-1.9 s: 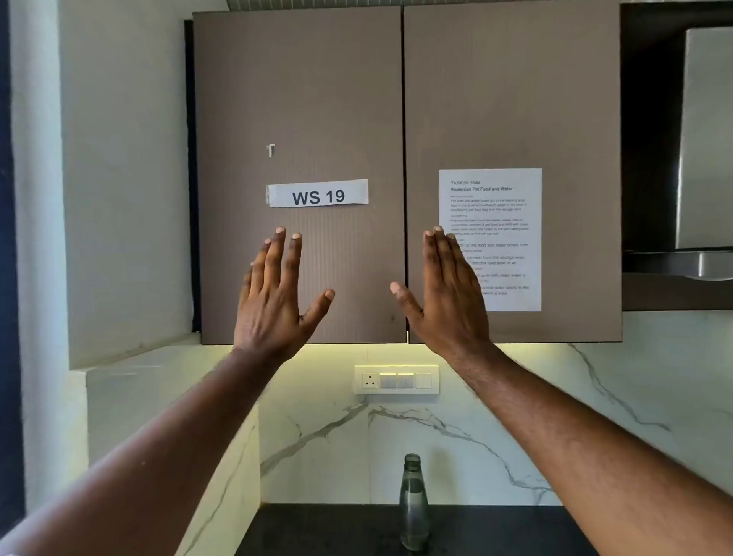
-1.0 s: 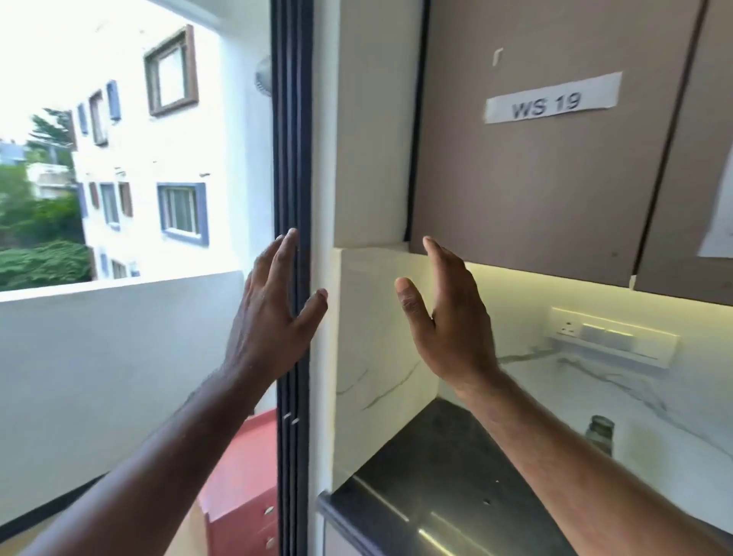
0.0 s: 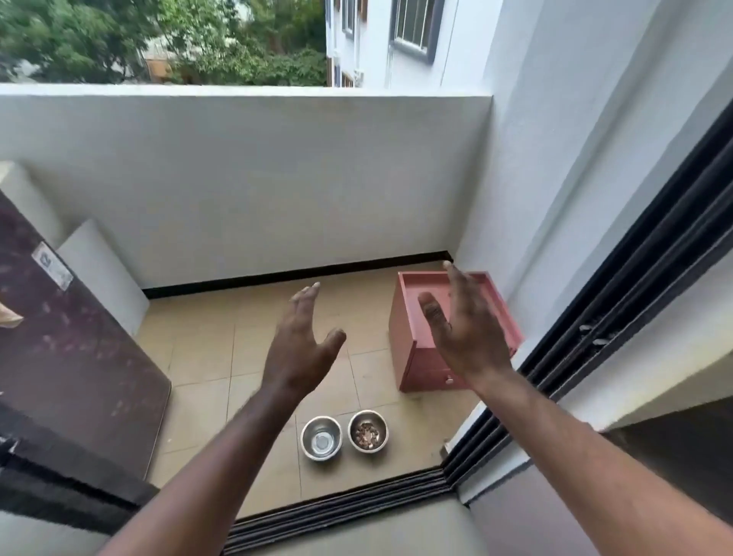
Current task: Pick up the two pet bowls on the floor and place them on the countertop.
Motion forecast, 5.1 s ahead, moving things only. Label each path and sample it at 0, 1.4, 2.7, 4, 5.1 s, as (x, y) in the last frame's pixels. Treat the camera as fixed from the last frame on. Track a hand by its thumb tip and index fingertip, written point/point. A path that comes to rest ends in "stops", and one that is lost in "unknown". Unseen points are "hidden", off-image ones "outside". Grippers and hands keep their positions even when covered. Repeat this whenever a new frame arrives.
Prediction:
empty steel pet bowl: (322, 438) (323, 431) (332, 389) (427, 410) outside
steel pet bowl with kibble: (368, 431) (363, 427) (384, 388) (566, 495) outside
left hand: (338, 333)/(316, 286) (315, 443)/(300, 440) (313, 413)/(312, 408) (390, 400)/(393, 393) outside
right hand: (422, 290)/(448, 258) (369, 429)/(386, 423) (398, 403)/(405, 393) (587, 539)/(613, 533) outside

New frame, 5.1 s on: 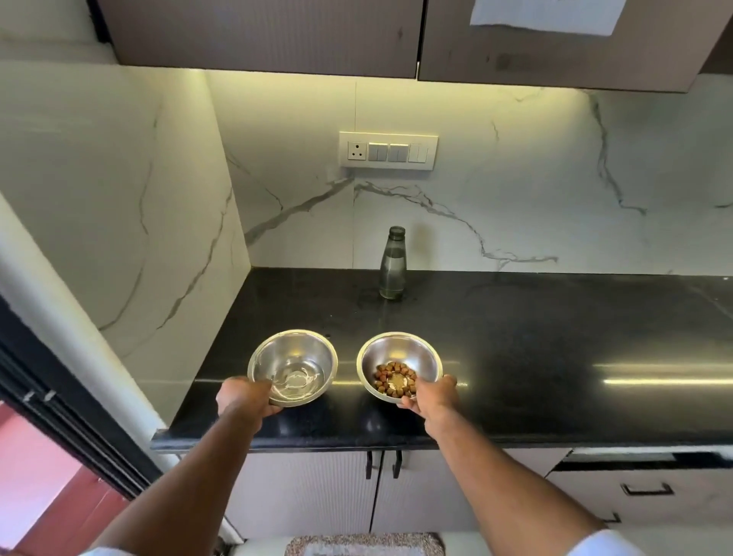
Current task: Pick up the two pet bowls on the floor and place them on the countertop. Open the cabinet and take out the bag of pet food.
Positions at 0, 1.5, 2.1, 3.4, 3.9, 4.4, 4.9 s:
empty steel pet bowl: (293, 368) (295, 343) stops
steel pet bowl with kibble: (399, 368) (377, 344) stops
brown cabinet door labeled WS 19: (263, 32) (263, 32) (263, 32) outside outside outside outside
left hand: (272, 389)/(262, 388) (274, 311)/(249, 289) (310, 157)/(277, 102) (308, 77)/outside (330, 68)/outside (182, 46)/outside (51, 106)/(35, 115)
right hand: (419, 380)/(432, 379) (398, 310)/(429, 292) (357, 158)/(397, 110) (385, 43)/(397, 58) (297, 23)/(336, 59) (60, 38)/(128, 55) outside

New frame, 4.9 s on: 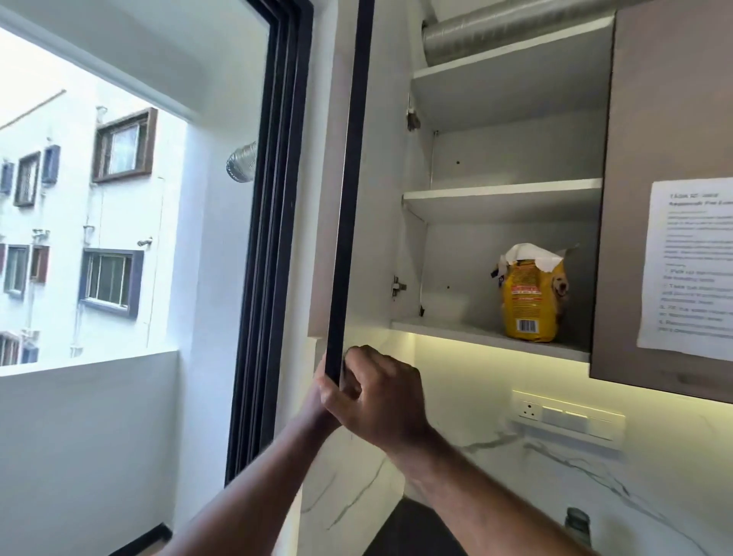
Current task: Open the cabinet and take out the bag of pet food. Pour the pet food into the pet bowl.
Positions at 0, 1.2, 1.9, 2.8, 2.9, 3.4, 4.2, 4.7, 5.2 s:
brown cabinet door labeled WS 19: (369, 183) (359, 226) (359, 226) (359, 226) (359, 226) (359, 226) hidden hidden hidden
yellow pet food bag: (531, 295) (528, 290) (523, 291) (562, 313) (578, 325) (656, 453) outside outside outside
left hand: (360, 377)/(357, 385) (469, 292)/(462, 292) (465, 284)/(468, 285) (545, 318)/(545, 304) (562, 331)/(559, 314) (636, 460)/(624, 430) outside outside outside/(573, 515)
right hand: (324, 371)/(350, 376) (507, 313)/(558, 289) (506, 307)/(557, 296) (568, 341)/(588, 307) (584, 357)/(603, 321) (651, 488)/(671, 452) outside outside outside

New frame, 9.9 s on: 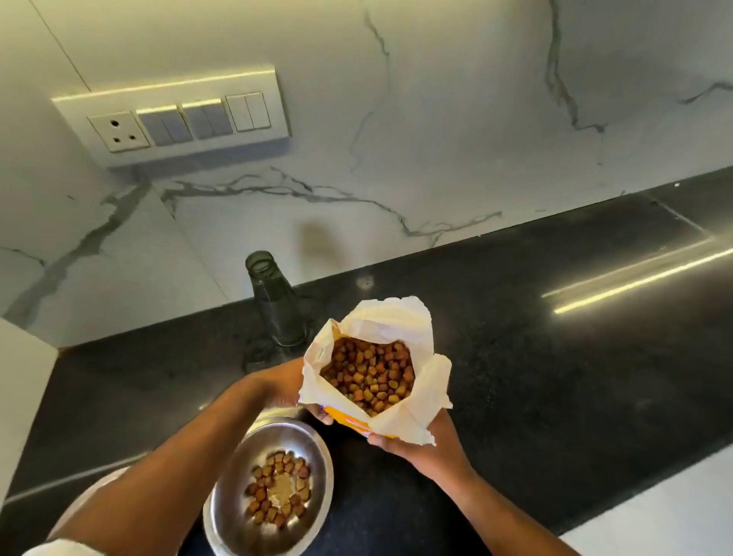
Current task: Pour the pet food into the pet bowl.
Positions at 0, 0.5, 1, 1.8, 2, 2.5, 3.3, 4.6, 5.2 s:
yellow pet food bag: (376, 373) (376, 376) (369, 378) (399, 445) (387, 451) (358, 455) stops
left hand: (332, 421)/(347, 372) (353, 406)/(336, 380) (339, 443)/(321, 385) (430, 495)/(388, 451) (417, 499)/(388, 460) (383, 492)/(365, 453) (401, 510)/(378, 452) (407, 491)/(379, 443) (407, 498)/(378, 447)
right hand: (369, 440)/(400, 377) (379, 440)/(408, 379) (393, 466)/(402, 395) (439, 494)/(394, 389) (420, 496)/(374, 402) (364, 503)/(322, 413) (354, 488)/(317, 410) (347, 477)/(303, 400) (347, 485)/(301, 407)

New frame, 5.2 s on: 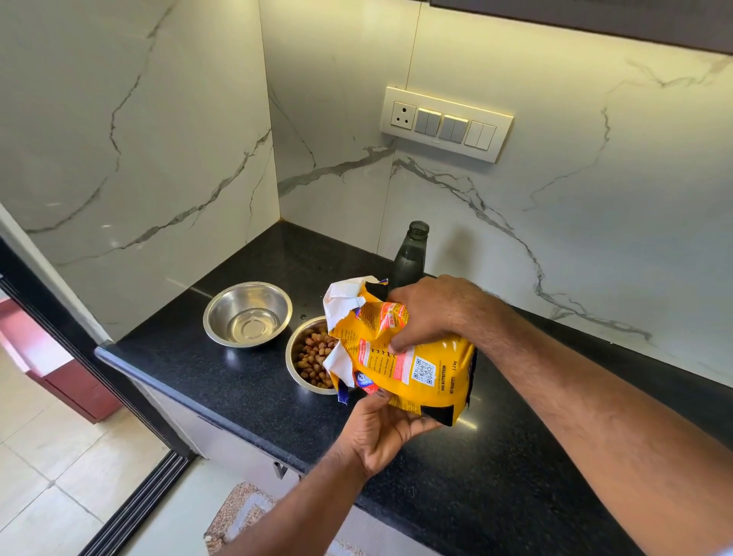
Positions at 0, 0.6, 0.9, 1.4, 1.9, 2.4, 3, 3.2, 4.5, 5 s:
yellow pet food bag: (396, 353) (398, 353) (398, 354) (398, 352) (382, 347) (397, 353) (421, 372) (426, 372) (481, 367) (481, 367)
left hand: (412, 388)/(411, 371) (414, 386)/(417, 371) (412, 383)/(415, 369) (412, 387)/(415, 370) (389, 376)/(401, 363) (404, 384)/(414, 371) (421, 409)/(411, 387) (417, 414)/(408, 383) (442, 378)/(444, 339) (448, 374)/(453, 331)
right hand: (386, 350)/(390, 302) (388, 347)/(389, 301) (388, 348)/(389, 300) (387, 347)/(389, 302) (369, 342)/(373, 302) (384, 347)/(388, 308) (423, 381)/(423, 336) (436, 387)/(435, 335) (464, 399)/(502, 375) (459, 408)/(499, 391)

